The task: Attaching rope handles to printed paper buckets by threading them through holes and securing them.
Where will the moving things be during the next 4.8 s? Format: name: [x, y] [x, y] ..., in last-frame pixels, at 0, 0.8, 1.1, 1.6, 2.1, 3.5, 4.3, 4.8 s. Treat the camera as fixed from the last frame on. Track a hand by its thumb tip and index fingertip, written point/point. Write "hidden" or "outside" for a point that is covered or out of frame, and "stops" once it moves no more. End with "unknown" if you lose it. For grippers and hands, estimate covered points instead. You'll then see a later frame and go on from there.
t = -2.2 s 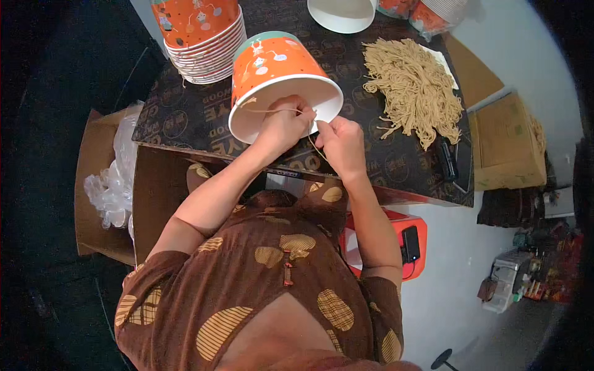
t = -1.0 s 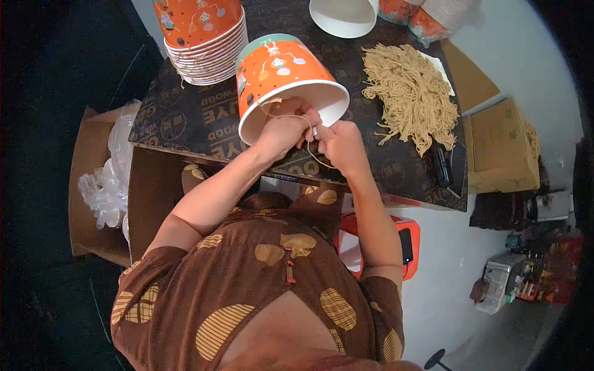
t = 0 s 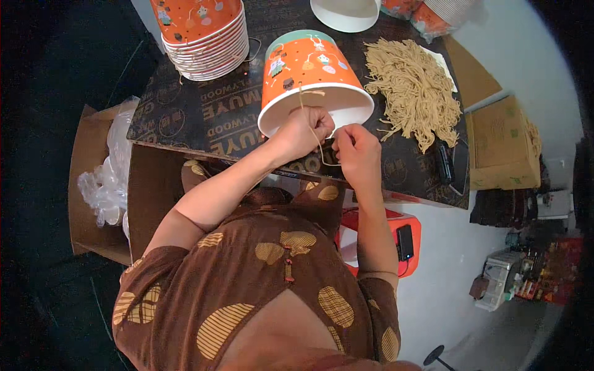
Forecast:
tan rope handle: [316, 139] [317, 137] [315, 137] [313, 138] [313, 139] [313, 137] [307, 143] [306, 144]
left hand: [329, 129]/[328, 133] [330, 132]/[326, 135] [329, 132]/[327, 133] [328, 132]/[326, 133] [328, 127]/[329, 127] [325, 131]/[323, 131] [320, 128]/[322, 124] [316, 132]/[318, 125]
right hand: [338, 130]/[338, 135] [294, 192]/[294, 187] [343, 146]/[347, 137] [338, 137]/[335, 125] [336, 140]/[335, 129] [333, 142]/[334, 138] [335, 132]/[337, 122] [334, 135]/[333, 120]

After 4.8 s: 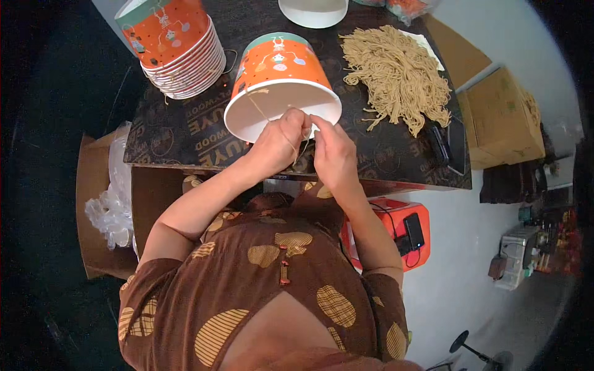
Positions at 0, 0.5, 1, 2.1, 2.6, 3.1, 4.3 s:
tan rope handle: [291, 146] [287, 149] [280, 152] [279, 149] [280, 150] [281, 153] [277, 159]
left hand: [300, 132]/[301, 125] [303, 130]/[299, 125] [301, 134]/[298, 133] [303, 123]/[300, 134] [300, 125]/[298, 137] [297, 130]/[295, 135] [305, 144]/[299, 135]
right hand: [319, 132]/[315, 118] [313, 131]/[313, 125] [312, 136]/[314, 133] [315, 150]/[316, 140] [308, 132]/[305, 125] [315, 138]/[318, 135] [317, 137]/[316, 142]

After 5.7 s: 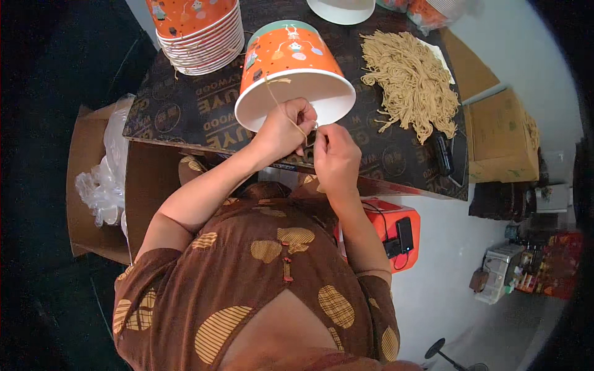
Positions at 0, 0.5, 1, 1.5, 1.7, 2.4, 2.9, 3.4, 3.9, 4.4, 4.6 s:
tan rope handle: [303, 134] [303, 137] [303, 137] [302, 137] [301, 137] [302, 141] [304, 141] [305, 140] [306, 145] [300, 147] [294, 161]
left hand: [312, 121]/[309, 126] [311, 125]/[308, 127] [312, 127]/[307, 129] [309, 125]/[306, 127] [310, 122]/[307, 126] [305, 126]/[304, 123] [308, 130]/[306, 128] [308, 124]/[304, 127] [307, 122]/[302, 129] [302, 114]/[299, 118] [286, 131]/[293, 126]
right hand: [320, 134]/[322, 130] [320, 126]/[323, 124] [317, 128]/[320, 122] [315, 130]/[319, 122] [316, 130]/[319, 125] [319, 126]/[319, 123] [317, 126]/[319, 124] [316, 126]/[318, 125] [324, 148]/[326, 143] [324, 147]/[330, 144] [326, 111]/[342, 117]

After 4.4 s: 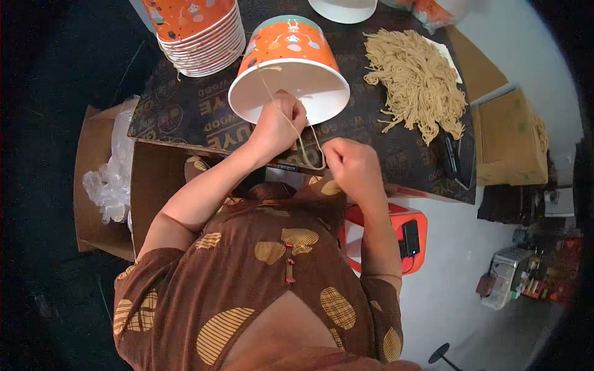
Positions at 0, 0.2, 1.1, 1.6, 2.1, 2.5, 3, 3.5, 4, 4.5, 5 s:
orange printed paper bucket: [289, 65] [300, 68] [84, 44] outside outside outside stops
orange printed paper bucket: [343, 9] [343, 9] [343, 9] [343, 9] [343, 9] outside outside outside [348, 12] [324, 43] [318, 59]
tan rope handle: [303, 148] [296, 163] hidden hidden hidden hidden hidden hidden hidden hidden hidden
left hand: [305, 115]/[302, 119] [289, 132]/[295, 127] unknown
right hand: [327, 148]/[333, 145] [329, 112]/[345, 118] [362, 133]/[367, 108] [387, 138]/[382, 130] [381, 140]/[380, 135] [376, 142]/[376, 136] [370, 144]/[374, 136] [409, 131]/[409, 119] [403, 117]/[402, 111] [414, 119]/[409, 108] [405, 115]/[405, 112]

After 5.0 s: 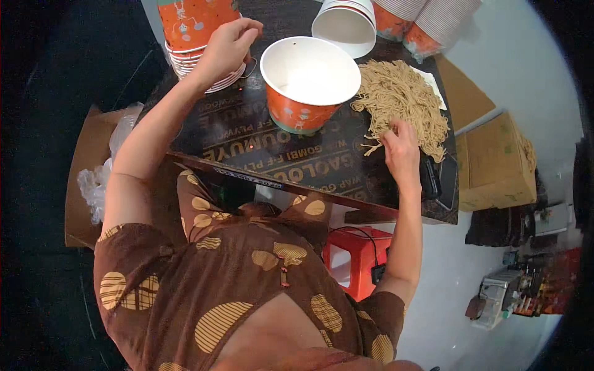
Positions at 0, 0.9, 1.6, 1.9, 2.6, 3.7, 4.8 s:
orange printed paper bucket: [308, 85] [302, 80] [306, 107] [308, 113] [328, 68] [315, 117] [314, 113]
tan rope handle: [376, 146] [323, 150] [297, 169] [320, 158] [372, 133] hidden hidden
left hand: [256, 32]/[263, 32] [281, 98]/[285, 90] [268, 75]/[268, 83] [264, 80]/[265, 85] [266, 117]/[276, 106] [286, 142]/[308, 72] [288, 139]/[306, 74]
right hand: [387, 139]/[386, 136] [323, 159]/[323, 159] [300, 173]/[299, 173] [329, 158]/[326, 158] [353, 157]/[359, 136] [347, 106]/[334, 116] [345, 130]/[337, 117]

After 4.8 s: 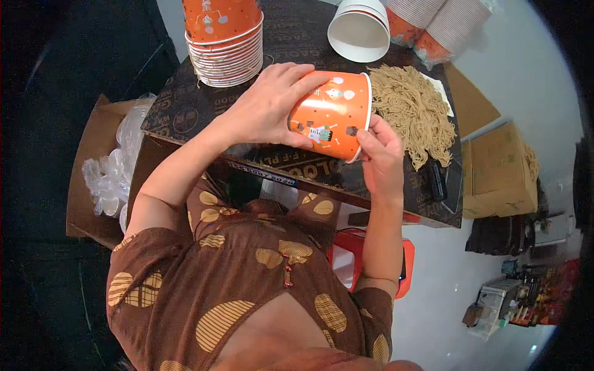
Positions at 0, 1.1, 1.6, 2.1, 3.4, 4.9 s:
orange printed paper bucket: [329, 113] [343, 101] [335, 88] [337, 84] [326, 94] [330, 95]
left hand: [306, 137]/[327, 75] [313, 134]/[315, 126] [235, 97]/[230, 97] [282, 108]/[307, 85] [309, 113]/[316, 100] [312, 86]/[307, 84]
right hand: [362, 130]/[354, 119] [318, 142]/[326, 136] [339, 134]/[342, 127] [349, 129]/[346, 120] [356, 137]/[357, 136] [347, 130]/[347, 135]

